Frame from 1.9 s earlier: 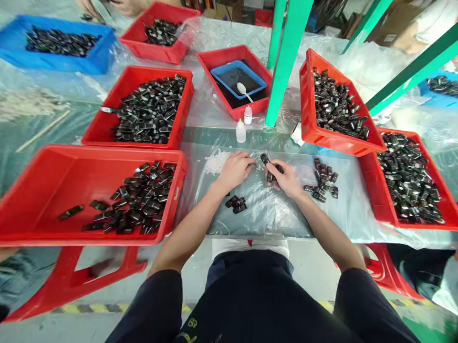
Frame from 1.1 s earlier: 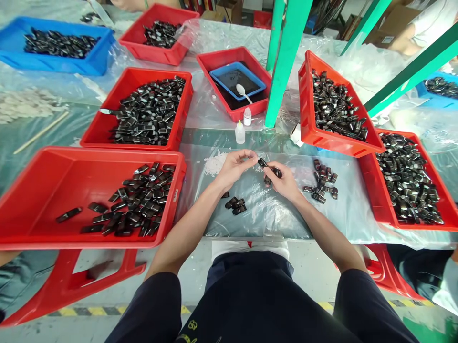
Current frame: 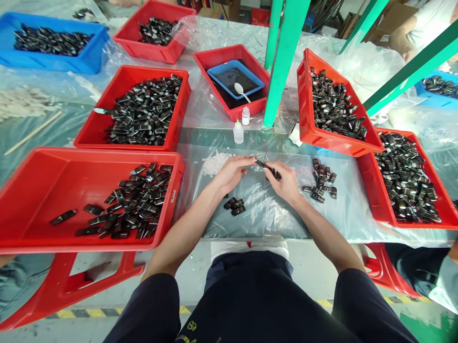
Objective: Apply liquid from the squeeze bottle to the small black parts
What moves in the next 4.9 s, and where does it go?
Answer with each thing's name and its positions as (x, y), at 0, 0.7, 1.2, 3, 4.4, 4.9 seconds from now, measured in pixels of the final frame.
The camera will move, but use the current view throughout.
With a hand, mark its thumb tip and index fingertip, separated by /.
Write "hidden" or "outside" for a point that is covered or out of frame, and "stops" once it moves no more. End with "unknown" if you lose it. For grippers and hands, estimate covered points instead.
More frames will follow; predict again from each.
right hand: (264, 168)/(260, 167) (263, 166)/(261, 170) (267, 159)/(262, 168) (194, 203)/(199, 200) (262, 170)/(259, 161) (261, 169)/(257, 160)

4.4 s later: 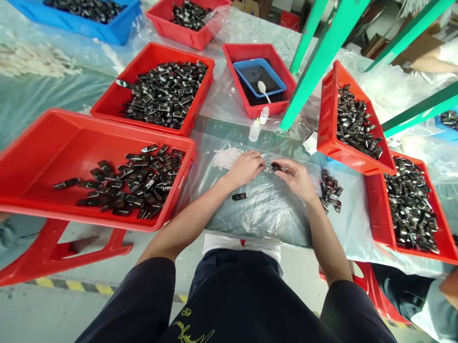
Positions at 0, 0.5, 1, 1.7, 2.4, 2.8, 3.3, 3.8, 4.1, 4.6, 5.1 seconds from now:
small black part: (276, 167) (274, 166) (273, 168) (275, 163) (285, 161) (274, 165) (273, 168) (275, 169) (276, 168) (280, 176) hidden
left hand: (262, 167)/(262, 169) (273, 160)/(266, 162) (274, 164)/(267, 164) (271, 161)/(269, 158) (261, 163)/(262, 162) (264, 160)/(266, 160) (267, 164)/(268, 164) (268, 166)/(268, 167) (270, 164)/(268, 162) (258, 147)/(259, 148) (262, 165)/(265, 167)
right hand: (274, 172)/(271, 163) (272, 171)/(269, 162) (272, 172)/(267, 163) (278, 164)/(276, 162) (283, 157)/(285, 168) (270, 166)/(272, 167) (269, 169)/(270, 169) (269, 170)/(270, 171) (269, 167)/(272, 172) (265, 170)/(269, 181) (245, 196)/(242, 197)

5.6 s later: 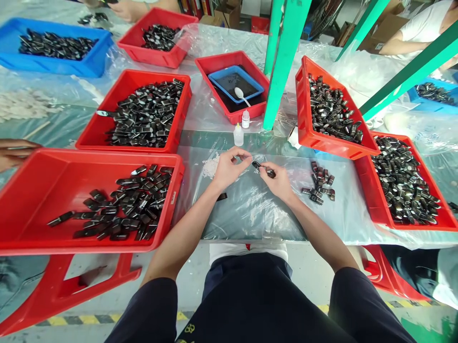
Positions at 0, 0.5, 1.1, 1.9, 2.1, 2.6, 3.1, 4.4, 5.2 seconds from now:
small black part: (258, 166) (260, 165) (259, 166) (268, 179) (255, 191) hidden hidden hidden hidden
small black part: (222, 197) (222, 197) (222, 197) (222, 197) (222, 197) (233, 197) (266, 165) (264, 166) (267, 181)
left hand: (251, 158)/(250, 159) (255, 161)/(252, 162) (254, 163)/(252, 165) (246, 151)/(244, 148) (233, 140)/(234, 144) (250, 165)/(252, 167) (253, 167)/(255, 169) (263, 163)/(260, 160) (264, 164)/(263, 155)
right hand: (259, 168)/(257, 170) (260, 168)/(257, 170) (259, 169)/(255, 169) (258, 162)/(263, 175) (239, 190)/(244, 191) (234, 197)/(233, 197) (265, 167)/(266, 169) (264, 168)/(260, 173) (263, 163)/(262, 173)

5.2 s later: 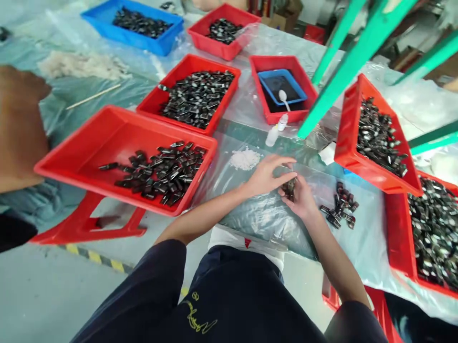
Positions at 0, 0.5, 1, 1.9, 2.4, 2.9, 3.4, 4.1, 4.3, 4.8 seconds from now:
translucent squeeze bottle with yellow tip: (273, 136) (273, 136) (273, 136) (272, 135) (277, 149) (265, 143) (263, 143) (275, 151) (280, 153) (273, 150)
small black part: (289, 188) (231, 186) hidden hidden hidden hidden hidden hidden hidden hidden
small black part: hidden hidden hidden hidden hidden hidden (303, 169) (309, 168) (311, 170) (315, 172)
left hand: (292, 170)/(293, 161) (278, 152)/(282, 154) (277, 158)/(282, 159) (279, 141)/(276, 134) (286, 155)/(280, 132) (273, 143)/(265, 128) (271, 144)/(268, 130) unknown
right hand: (291, 169)/(285, 178) (206, 163)/(219, 172) (243, 194)/(232, 189) (320, 213)/(336, 197) (313, 206)/(320, 192) (316, 194)/(315, 192) (296, 164)/(295, 168) (305, 165)/(304, 162) (304, 164)/(305, 162) (322, 164)/(310, 168)

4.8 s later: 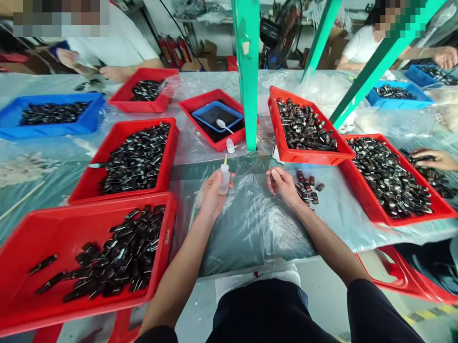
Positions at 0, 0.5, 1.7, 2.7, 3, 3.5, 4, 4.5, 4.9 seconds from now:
small black part: (272, 177) (265, 189) (254, 183) stops
left hand: (220, 171)/(228, 169) (225, 170)/(228, 174) (219, 167)/(224, 179) (227, 174)/(230, 180) stops
right hand: (272, 169)/(268, 175) (259, 186)/(266, 194) (254, 187)/(254, 184) (254, 190)/(251, 186) (254, 190)/(250, 186) (254, 189)/(250, 185) (257, 186)/(251, 179) (256, 189)/(252, 181) (255, 189)/(252, 182)

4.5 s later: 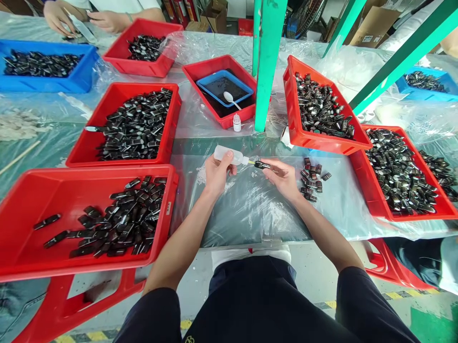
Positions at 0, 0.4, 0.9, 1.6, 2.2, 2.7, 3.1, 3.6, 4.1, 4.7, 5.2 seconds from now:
translucent squeeze bottle with yellow tip: (230, 155) (229, 156) (231, 157) (220, 152) (216, 151) (213, 151) (214, 151) (217, 151) (224, 154) (226, 155) (227, 156)
small black part: (260, 165) (260, 166) (261, 167) (258, 171) (243, 190) stops
left hand: (234, 149)/(236, 158) (234, 150)/(235, 159) (236, 150)/(237, 159) (219, 140)/(223, 153) (208, 135)/(218, 151) (209, 136)/(216, 151) (211, 137)/(217, 152) (213, 138)/(218, 152) (221, 143)/(223, 153) (227, 147)/(228, 159) (230, 148)/(231, 158)
right hand: (262, 170)/(258, 162) (261, 170)/(258, 163) (259, 170)/(259, 167) (255, 177)/(253, 180) (269, 177)/(269, 177) (310, 169)/(309, 164) (264, 171)/(264, 168) (257, 169)/(263, 174) (259, 168)/(255, 163) (257, 170)/(252, 169) (257, 171)/(253, 170)

